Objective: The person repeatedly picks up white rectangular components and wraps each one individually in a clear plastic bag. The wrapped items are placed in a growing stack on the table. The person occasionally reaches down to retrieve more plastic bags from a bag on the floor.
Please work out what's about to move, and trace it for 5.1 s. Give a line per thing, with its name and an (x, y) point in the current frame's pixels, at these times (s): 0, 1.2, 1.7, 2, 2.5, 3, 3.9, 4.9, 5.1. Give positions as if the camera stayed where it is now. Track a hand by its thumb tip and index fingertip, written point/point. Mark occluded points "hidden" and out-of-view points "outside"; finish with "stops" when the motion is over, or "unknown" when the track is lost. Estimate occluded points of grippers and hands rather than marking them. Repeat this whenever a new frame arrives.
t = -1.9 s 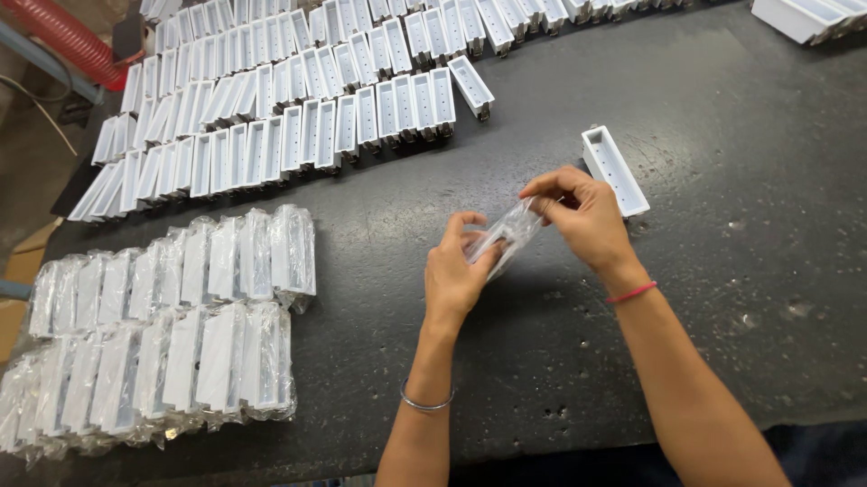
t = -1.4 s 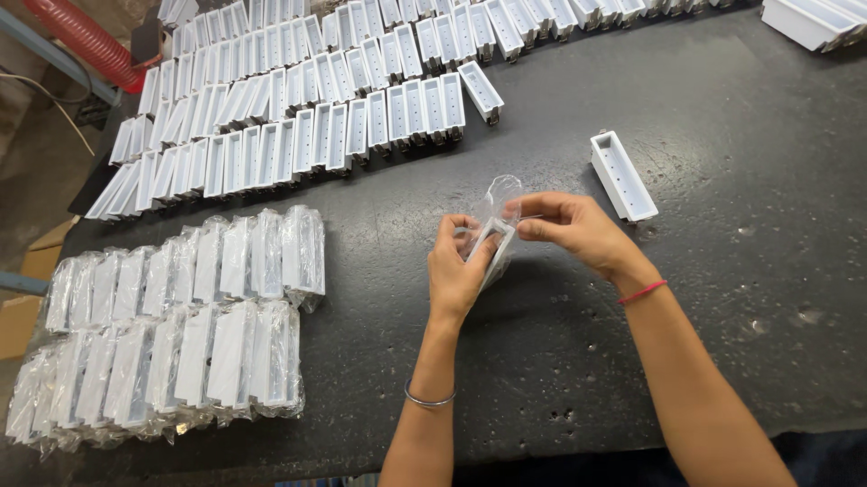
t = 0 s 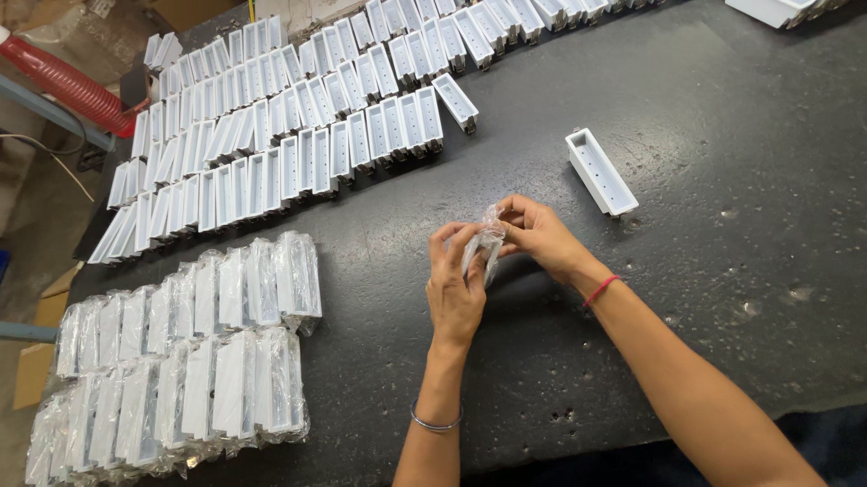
white rectangular housing in clear plastic: (482, 252) (492, 262) (485, 256) (490, 260) (486, 259) (483, 254) (485, 254) (510, 231) (502, 240)
left hand: (483, 251)/(479, 225) (482, 266)/(489, 238) (483, 256)/(473, 231) (480, 256)/(484, 233) (474, 254)/(483, 235) (483, 255)/(473, 227) (483, 258)/(468, 230) (513, 254)/(488, 218) (509, 267)/(484, 223)
right hand: (495, 224)/(492, 220) (500, 237)/(496, 241) (493, 240)/(489, 236) (488, 237)/(489, 235) (504, 227)/(487, 238) (494, 241)/(482, 234) (501, 242)/(489, 237) (512, 224)/(515, 213) (517, 221)/(509, 214)

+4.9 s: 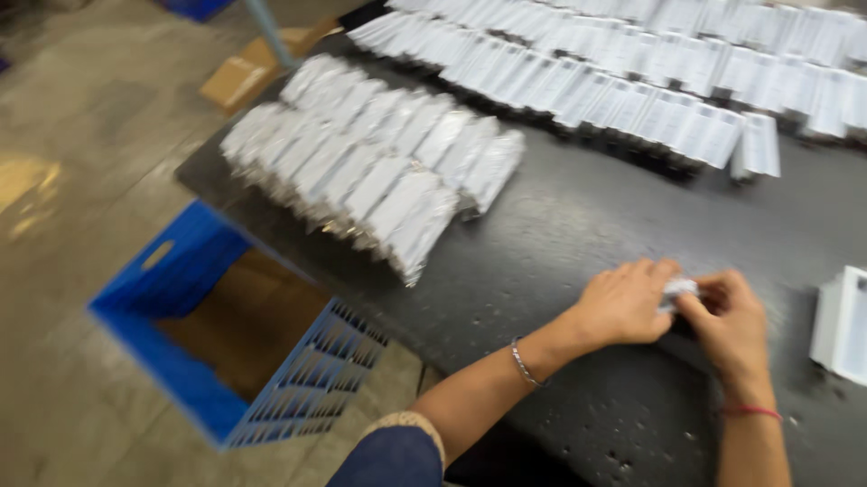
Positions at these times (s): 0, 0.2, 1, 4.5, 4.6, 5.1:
white rectangular housing in clear plastic: (677, 294) (662, 293) (368, 94) hidden hidden hidden
clear plastic bag: hidden hidden hidden outside outside (742, 280)
left hand: (665, 313)/(673, 267) (646, 319)/(665, 267) (391, 59)/(393, 21) unknown
right hand: (682, 290)/(693, 284) (692, 292)/(688, 280) (685, 287)/(677, 275) outside outside (772, 275)/(781, 261)

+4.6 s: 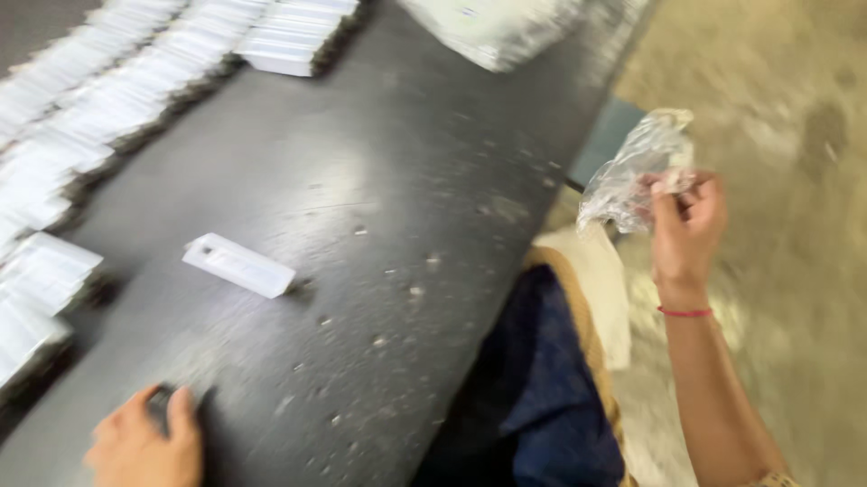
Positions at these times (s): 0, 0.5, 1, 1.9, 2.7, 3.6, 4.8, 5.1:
clear plastic bag: (637, 173) (6, 470) outside outside outside outside (63, 435) (68, 431)
left hand: (182, 395)/(154, 399) (79, 422)/(144, 365) (75, 425)/(100, 421) (172, 388)/(95, 397) (122, 403)/(110, 398) (91, 440)/(83, 412) (253, 372)/(245, 323) (259, 383)/(244, 357)
right hand: (652, 188)/(665, 179) (160, 321)/(150, 306) (187, 288)/(193, 278) (171, 343)/(164, 336) (186, 392)/(146, 370) (160, 399)/(144, 399) (193, 358)/(160, 308) (197, 369)/(160, 300)

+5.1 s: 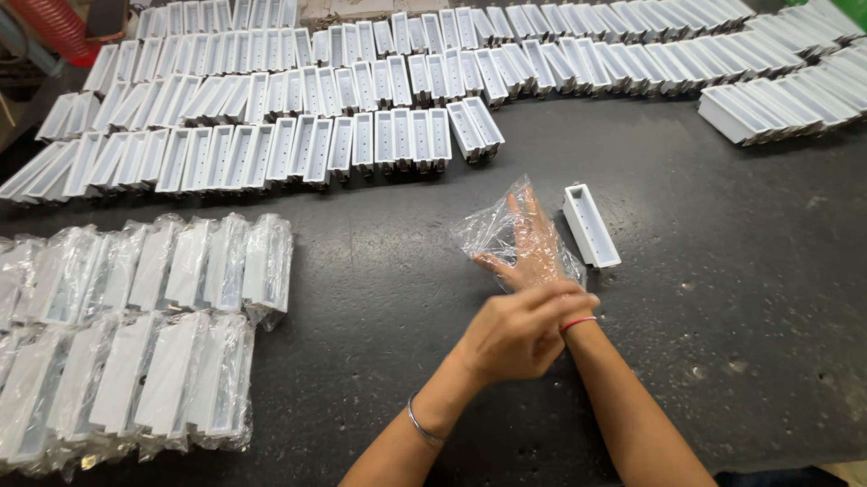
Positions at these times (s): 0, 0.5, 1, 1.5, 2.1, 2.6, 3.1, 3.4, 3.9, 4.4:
white rectangular housing: (591, 226) (591, 226) (591, 226) (591, 226) (580, 226) (511, 274) (509, 266) (496, 254) (471, 245) (499, 224)
clear plastic bag: (518, 241) (447, 269) (420, 272) (433, 270) (425, 254) (429, 249) (429, 249) (429, 249) (439, 243) (470, 219)
left hand: (546, 315)/(568, 292) (402, 233)/(400, 241) (370, 231)/(362, 239) (427, 226)/(398, 211) (469, 258)/(463, 238) (458, 251)/(460, 229) (477, 263)/(496, 227) (483, 260)/(499, 224) (499, 269)/(522, 226) (494, 277)/(492, 259)
right hand: (478, 258)/(507, 198) (448, 322)/(446, 244) (454, 323)/(462, 248) (466, 317)/(480, 254) (579, 233)/(584, 216) (524, 270)/(513, 270) (523, 260)/(505, 261) (517, 260)/(494, 253) (505, 276)/(491, 258) (523, 251)/(516, 251)

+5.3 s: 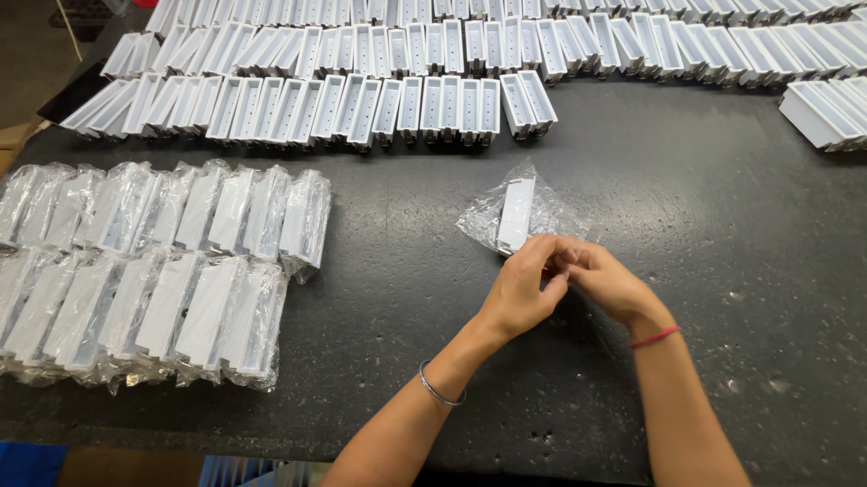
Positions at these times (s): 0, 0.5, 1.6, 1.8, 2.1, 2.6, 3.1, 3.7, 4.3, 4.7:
white rectangular housing: (515, 215) (513, 214) (498, 285) (497, 320) (504, 324) (506, 265) (531, 278) (541, 280) (534, 272) (529, 279)
clear plastic bag: (519, 214) (522, 214) (518, 277) (516, 307) (520, 315) (499, 244) (511, 257) (517, 260) (520, 251) (529, 260)
left hand: (564, 273)/(567, 256) (564, 271)/(565, 253) (505, 250)/(483, 192) (515, 285)/(496, 240) (525, 301)/(511, 282) (500, 223)/(485, 216) (387, 172)/(396, 174) (409, 192)/(406, 182) (501, 232)/(493, 232) (518, 236)/(509, 230)
right hand: (560, 275)/(536, 250) (537, 260)/(532, 235) (534, 307)/(529, 298) (551, 329)/(539, 316) (548, 260)/(551, 248) (536, 252)/(522, 235) (546, 258)/(533, 250) (561, 260)/(543, 249) (552, 256)/(540, 240) (544, 265)/(532, 242)

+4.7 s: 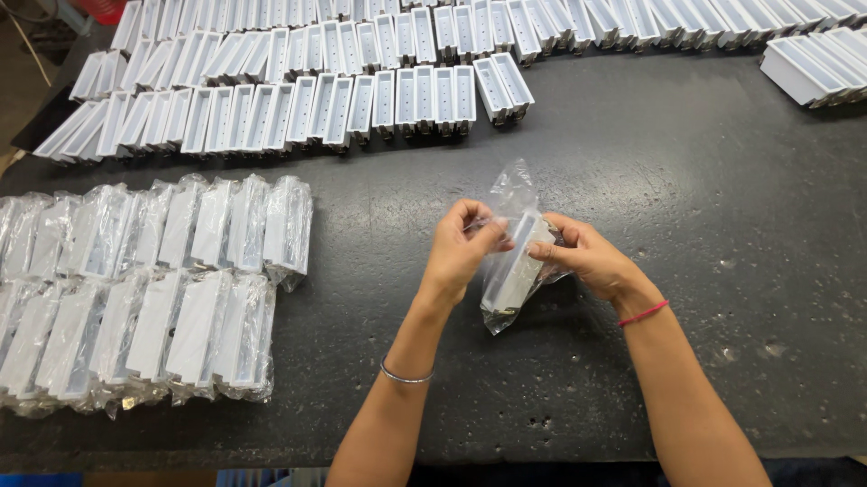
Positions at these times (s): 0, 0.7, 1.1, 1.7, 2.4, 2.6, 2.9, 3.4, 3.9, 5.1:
white rectangular housing: (518, 264) (533, 263) (526, 269) (533, 237) (528, 242) (533, 241) stops
clear plastic bag: (512, 246) (537, 245) (531, 252) (545, 228) (533, 235) (538, 234) (541, 232) (544, 229) (540, 231) (535, 233)
left hand: (503, 222)/(494, 217) (541, 228)/(536, 208) (540, 241)/(526, 204) (533, 240)/(537, 204) (533, 239)/(523, 208) (534, 244)/(527, 206) (528, 248)/(547, 209) (524, 244)/(543, 213) (531, 242)/(539, 212) (529, 241)/(534, 214)
right hand: (531, 249)/(519, 227) (550, 243)/(536, 216) (543, 255)/(529, 221) (582, 200)/(581, 194) (554, 229)/(541, 211) (557, 224)/(539, 212) (556, 220)/(543, 204) (545, 215)/(542, 212) (567, 214)/(545, 217) (543, 218)/(543, 218)

